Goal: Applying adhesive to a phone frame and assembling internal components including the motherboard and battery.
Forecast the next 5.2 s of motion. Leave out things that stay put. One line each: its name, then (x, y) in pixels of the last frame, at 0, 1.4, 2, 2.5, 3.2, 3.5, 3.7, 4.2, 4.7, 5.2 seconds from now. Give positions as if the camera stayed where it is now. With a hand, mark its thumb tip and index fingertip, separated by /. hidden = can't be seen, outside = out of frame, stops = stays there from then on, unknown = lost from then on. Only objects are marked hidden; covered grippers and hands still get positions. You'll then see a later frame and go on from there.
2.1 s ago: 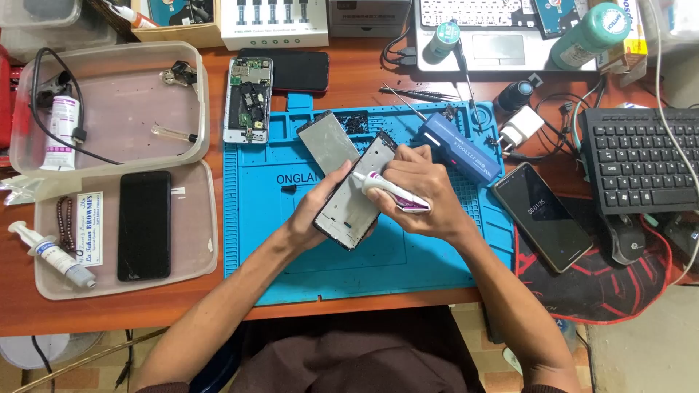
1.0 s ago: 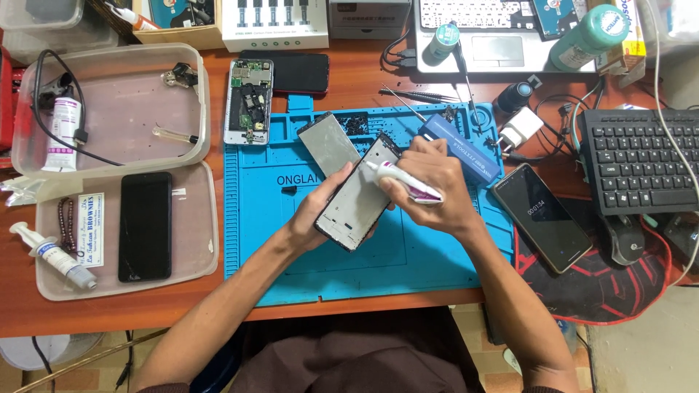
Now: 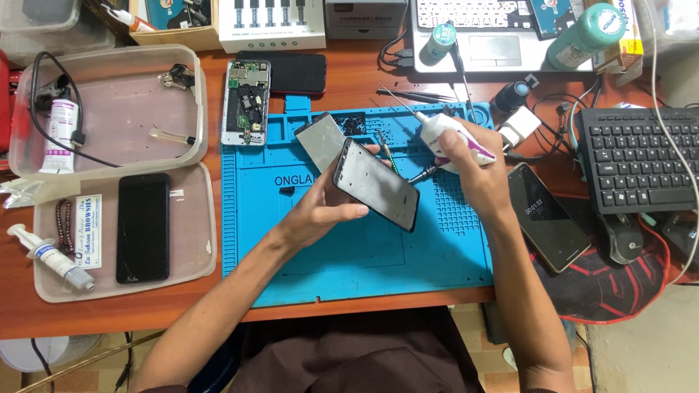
phone frame with silver plate and black rim: (377, 186) (362, 159) (355, 182) (350, 188) (355, 198) (354, 198) (355, 200) (358, 205) stops
white and purple adhesive tube: (455, 138) (457, 124) (454, 134) (467, 154) (435, 165) (418, 174) (409, 178) (405, 177) stops
left hand: (368, 212)/(375, 144) (278, 140)/(346, 138) (327, 150)/(363, 143) (316, 163)/(356, 125) (332, 157)/(384, 161) (335, 163)/(372, 141) (339, 167)/(374, 145) (343, 168)/(381, 153) (343, 168)/(383, 159) (345, 166)/(385, 158)
right hand: (444, 132)/(426, 143) (486, 111)/(440, 143) (447, 135)/(427, 132) (459, 159)/(451, 149) (418, 158)/(417, 167) (400, 166)/(409, 181) (389, 168)/(399, 184) (386, 166)/(399, 184) (384, 168)/(397, 187) (382, 172)/(397, 189)

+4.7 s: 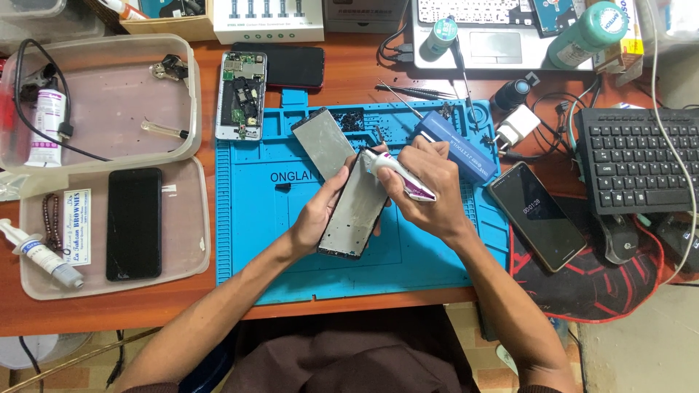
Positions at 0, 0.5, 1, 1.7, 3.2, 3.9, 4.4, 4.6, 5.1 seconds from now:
white and purple adhesive tube: (401, 177) (400, 179) (373, 221) (368, 217) (372, 212) (373, 213) (373, 211) (375, 209) (376, 206)
left hand: (341, 165)/(381, 155) (342, 163)/(383, 155) (339, 165)/(372, 175) (348, 163)/(375, 180) (350, 164)/(376, 182) stops
right hand: (382, 166)/(395, 184) (381, 169)/(395, 187) (347, 220)/(375, 228) (347, 217)/(372, 226) (351, 210)/(377, 221) (351, 210)/(380, 221) (353, 208)/(380, 222) (355, 205)/(380, 218) (356, 202)/(383, 215)

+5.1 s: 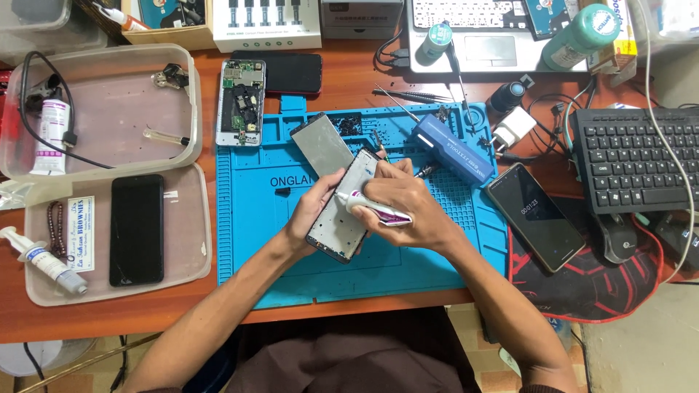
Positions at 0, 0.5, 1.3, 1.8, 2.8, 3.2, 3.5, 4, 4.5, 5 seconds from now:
white and purple adhesive tube: (375, 210) (376, 210) (377, 209) (375, 211) (380, 202) (381, 203) (405, 181) stops
right hand: (355, 206)/(381, 219) (354, 205)/(379, 218) (356, 205)/(379, 218) (354, 208)/(379, 221) (358, 202)/(376, 215) (359, 204)/(375, 215) (384, 175)/(403, 191) stops

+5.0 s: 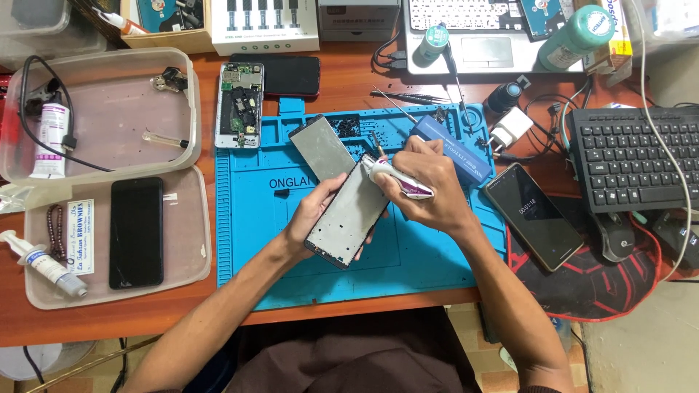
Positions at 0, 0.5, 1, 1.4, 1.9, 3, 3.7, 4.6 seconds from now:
white and purple adhesive tube: (399, 178) (399, 180) (397, 182) (395, 183) (395, 184) (392, 190) stops
right hand: (380, 171)/(401, 190) (378, 174)/(402, 191) (376, 178)/(403, 195) (374, 178)/(399, 195) (373, 181)/(398, 196) (372, 186)/(390, 201) (370, 190)/(388, 205) (370, 191)/(389, 206)

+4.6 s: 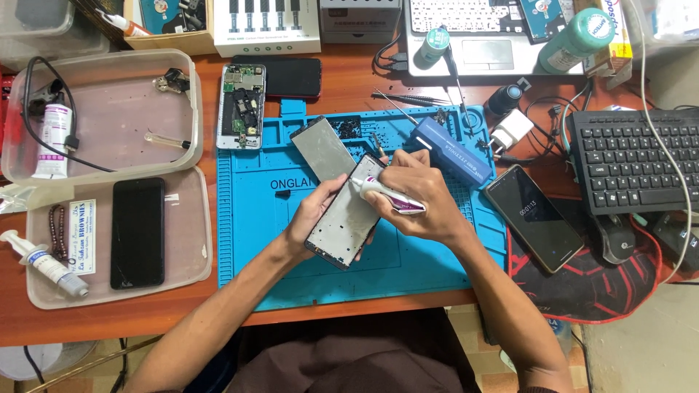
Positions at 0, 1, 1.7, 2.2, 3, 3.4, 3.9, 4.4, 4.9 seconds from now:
phone frame with silver plate and black rim: (349, 211) (349, 210) (350, 210) (349, 210) (350, 208) (353, 194) (356, 197) stops
white and purple adhesive tube: (389, 195) (387, 198) (383, 201) (382, 204) (388, 199) (368, 230) (360, 224) stops
left hand: (345, 175)/(378, 196) (346, 175)/(380, 199) (347, 175)/(378, 196) (348, 173)/(379, 196) (346, 176)/(377, 195) (336, 164)/(366, 177) (340, 165)/(359, 184) (341, 168)/(353, 190) (344, 171)/(350, 194)
right hand: (370, 193)/(389, 207) (368, 195)/(387, 210) (365, 199)/(382, 212) (363, 203)/(380, 214) (369, 197)/(385, 209) (339, 234)/(369, 239) (337, 227)/(360, 234) stops

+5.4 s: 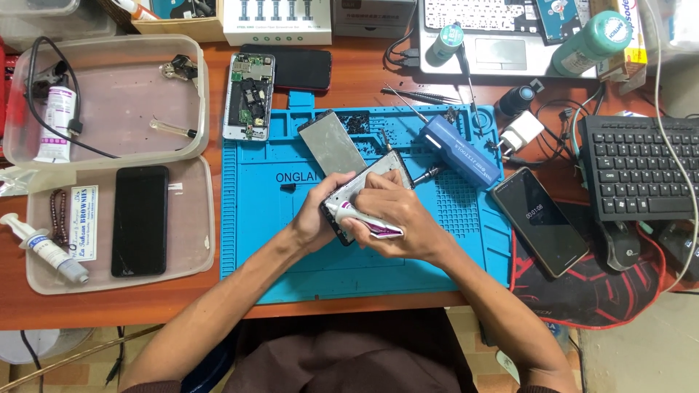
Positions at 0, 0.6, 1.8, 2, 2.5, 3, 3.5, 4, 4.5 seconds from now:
white and purple adhesive tube: (365, 221) (368, 217) (372, 216) (374, 215) (375, 212) (376, 211) (377, 211) stops
left hand: (351, 166)/(358, 189) (353, 167)/(363, 196) (354, 167)/(370, 196) (356, 166)/(370, 195) (356, 165)/(370, 195) (356, 163)/(372, 194) stops
right hand: (345, 219)/(368, 232) (350, 217)/(371, 229) (352, 213)/(371, 225) (352, 211)/(371, 224) (356, 210)/(373, 221) (356, 210)/(374, 221) (357, 209)/(374, 220) (358, 208)/(374, 219) (361, 204)/(376, 216)

